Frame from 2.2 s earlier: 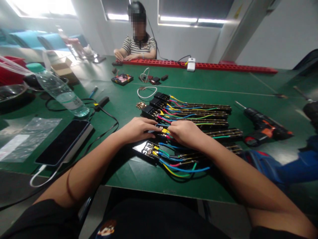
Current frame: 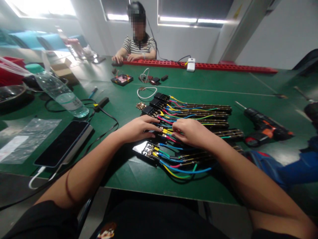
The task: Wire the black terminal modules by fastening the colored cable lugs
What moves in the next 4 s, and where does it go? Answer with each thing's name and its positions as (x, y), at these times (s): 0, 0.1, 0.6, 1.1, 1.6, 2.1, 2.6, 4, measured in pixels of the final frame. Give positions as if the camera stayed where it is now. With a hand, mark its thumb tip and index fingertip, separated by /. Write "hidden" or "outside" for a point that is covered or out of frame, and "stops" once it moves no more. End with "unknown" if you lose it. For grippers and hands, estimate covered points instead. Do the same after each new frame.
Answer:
left hand: (154, 135)/(162, 131) (154, 136)/(162, 131) (136, 108)/(140, 108) (140, 116)/(139, 111) (137, 116)/(144, 105) (138, 116)/(144, 108) (138, 116)/(143, 106) (134, 114)/(134, 112)
right hand: (174, 133)/(176, 133) (174, 133)/(177, 133) (173, 132)/(176, 134) (173, 130)/(177, 133) (173, 130)/(176, 133) (174, 130)/(177, 133) (173, 130)/(177, 133) (174, 146)/(175, 150)

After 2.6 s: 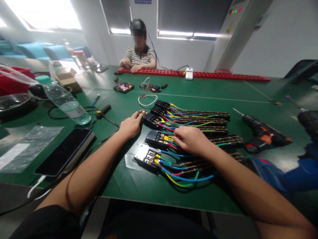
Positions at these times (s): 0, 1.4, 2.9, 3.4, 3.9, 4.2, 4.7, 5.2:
small brass screw: hidden (136, 118) (154, 130) (153, 129) (153, 129) (153, 129) (155, 130) (156, 131)
left hand: (139, 123)/(144, 113) (136, 121)/(136, 119) (154, 132)/(155, 128) (155, 131)/(155, 128) (153, 132)/(154, 128) (153, 131)/(154, 129) (156, 133)/(156, 128) (155, 133)/(155, 131)
right hand: (174, 137)/(178, 140) (175, 153)/(176, 157) (170, 144)/(173, 143) stops

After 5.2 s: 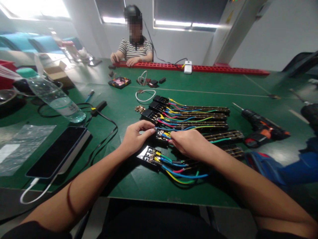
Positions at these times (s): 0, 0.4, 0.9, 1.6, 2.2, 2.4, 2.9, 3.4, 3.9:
small brass screw: (155, 128) (154, 128) (156, 131) (158, 131) (158, 132) stops

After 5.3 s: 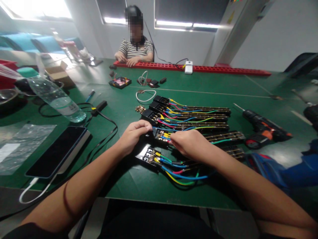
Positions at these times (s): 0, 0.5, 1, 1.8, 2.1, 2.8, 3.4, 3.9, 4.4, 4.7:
small brass screw: (151, 128) (153, 129) (160, 135) hidden hidden hidden hidden hidden hidden hidden
left hand: (152, 128)/(151, 130) (154, 131)/(153, 132) (155, 138)/(161, 136) stops

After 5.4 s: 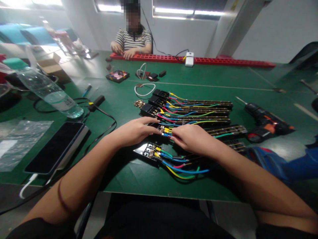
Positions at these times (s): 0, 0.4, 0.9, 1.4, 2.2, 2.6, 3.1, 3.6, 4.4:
black terminal module with colored cables: (160, 131) (160, 131) (160, 132) (159, 132) (156, 133) (156, 133) (155, 136) (156, 135) (155, 133)
left hand: (152, 132)/(161, 133) (153, 132)/(162, 134) (153, 132)/(161, 134) (153, 131)/(161, 133) (152, 132)/(160, 136) (150, 134)/(160, 139) (154, 140)/(161, 133) (156, 143)/(164, 135) (141, 112)/(147, 106)
right hand: (172, 137)/(175, 139) (173, 139)/(176, 140) (174, 139)/(173, 140) (173, 139)/(173, 140) (180, 130)/(180, 132) (178, 135)/(177, 139) (175, 134)/(177, 138) (174, 133)/(177, 137) (185, 123)/(186, 122)

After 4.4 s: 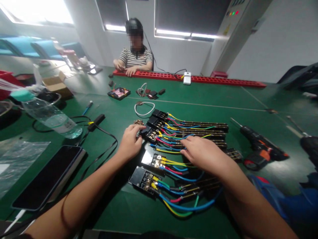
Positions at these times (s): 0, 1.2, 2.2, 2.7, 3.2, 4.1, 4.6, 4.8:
left hand: (140, 135)/(146, 128) (145, 141)/(150, 135) (146, 140)/(151, 135) (146, 140)/(151, 135) (146, 141)/(151, 135) stops
right hand: (183, 150)/(184, 147) (184, 148)/(187, 146) (172, 150)/(172, 136) (170, 149)/(173, 137) (170, 149)/(173, 133) (163, 147)/(165, 134) (168, 140)/(169, 139) (167, 140)/(168, 141)

